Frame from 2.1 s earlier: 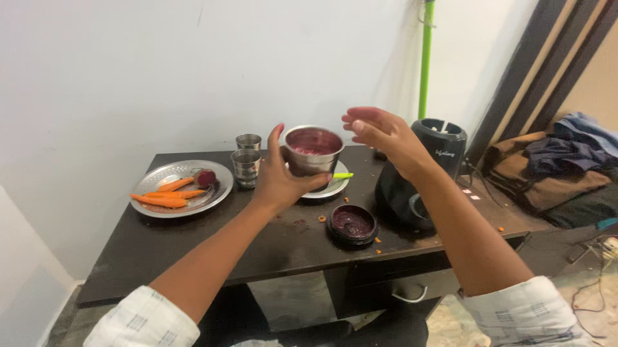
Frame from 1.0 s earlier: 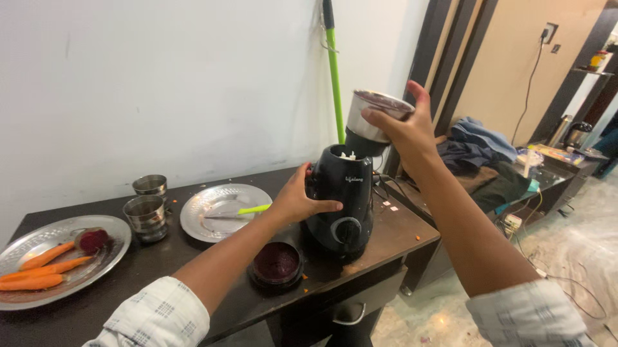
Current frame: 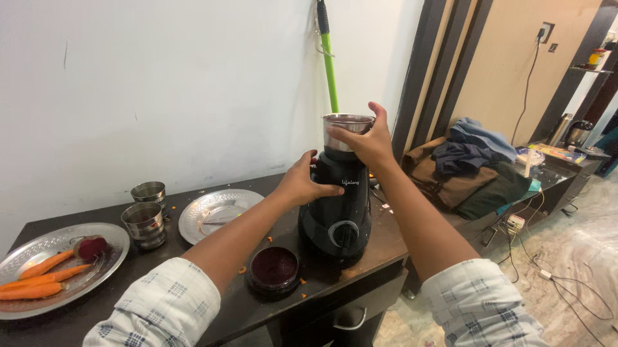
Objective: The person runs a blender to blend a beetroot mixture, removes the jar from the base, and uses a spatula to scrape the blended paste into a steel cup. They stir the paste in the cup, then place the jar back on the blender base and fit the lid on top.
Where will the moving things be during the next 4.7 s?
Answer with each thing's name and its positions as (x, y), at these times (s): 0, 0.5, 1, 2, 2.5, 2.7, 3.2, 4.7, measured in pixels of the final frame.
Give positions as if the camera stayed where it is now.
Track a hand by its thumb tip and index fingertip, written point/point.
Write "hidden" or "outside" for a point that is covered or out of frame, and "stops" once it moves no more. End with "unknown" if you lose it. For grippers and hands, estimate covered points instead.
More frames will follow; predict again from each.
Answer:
steel blender jar: (346, 136) (321, 149) (197, 248) (129, 284) (127, 284) (128, 282) (115, 285) outside
round black jar lid: (273, 270) (273, 270) (273, 270) (273, 270) (287, 261) (287, 260) (211, 258) (75, 331)
left hand: (341, 194)/(312, 150) (295, 198)/(282, 166) (165, 279)/(178, 250) (119, 327)/(93, 283) (129, 324)/(69, 287) (148, 313)/(63, 277) (146, 305)/(69, 272) (91, 341)/outside
right hand: (333, 133)/(371, 107) (308, 151)/(350, 99) (179, 274)/(224, 194) (129, 313)/(176, 222) (285, 270)/(315, 214) (282, 277)/(314, 216) (224, 276)/(256, 198) (286, 225)/(316, 175)

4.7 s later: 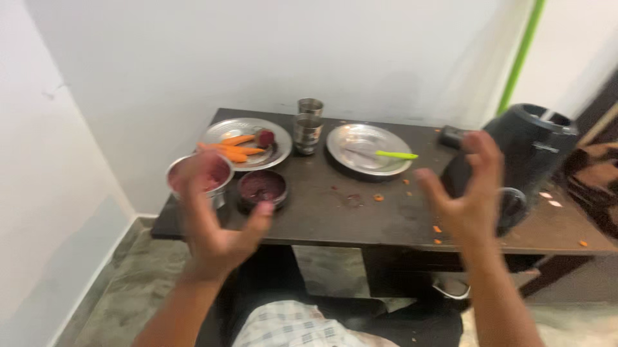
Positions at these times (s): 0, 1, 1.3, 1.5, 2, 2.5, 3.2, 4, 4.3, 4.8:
steel blender jar: (201, 181) (201, 181) (201, 181) (201, 181) (201, 181) (201, 181) (201, 181) (201, 181) (215, 181) (236, 133)
black blender base: (512, 169) (479, 174) (478, 173) (491, 146) (395, 129) (342, 173) (343, 167) stops
left hand: (265, 203)/(211, 155) (464, 189)/(451, 132) (464, 186)/(461, 128) (474, 164)/(474, 100) (376, 154)/(374, 75) (332, 196)/(320, 126) (336, 193)/(314, 122) (218, 216)/(170, 168) (239, 215)/(210, 183) (254, 176)/(215, 130)
right hand: (420, 175)/(476, 133) (482, 183)/(504, 163) (478, 179)/(507, 158) (493, 155)/(526, 133) (396, 140)/(425, 113) (347, 180)/(373, 150) (350, 176)/(370, 143) (210, 194)/(220, 131) (209, 202)/(218, 159) (231, 142)/(235, 112)

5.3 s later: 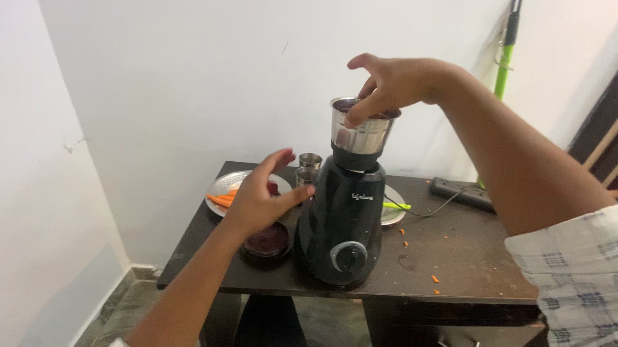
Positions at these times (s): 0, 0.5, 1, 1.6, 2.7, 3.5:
steel blender jar: (362, 130) (361, 139) (358, 143) (354, 143) (370, 140) (370, 140)
left hand: (312, 192)/(286, 152) (346, 156)/(343, 132) (368, 157)/(356, 132) (353, 157)/(354, 130) (241, 217)/(240, 216) (254, 230)/(250, 239)
right hand: (354, 127)/(358, 63) (350, 128)/(362, 84) (332, 118)/(374, 128) (346, 138)/(354, 103) (247, 264)/(262, 219) (268, 270)/(257, 214)

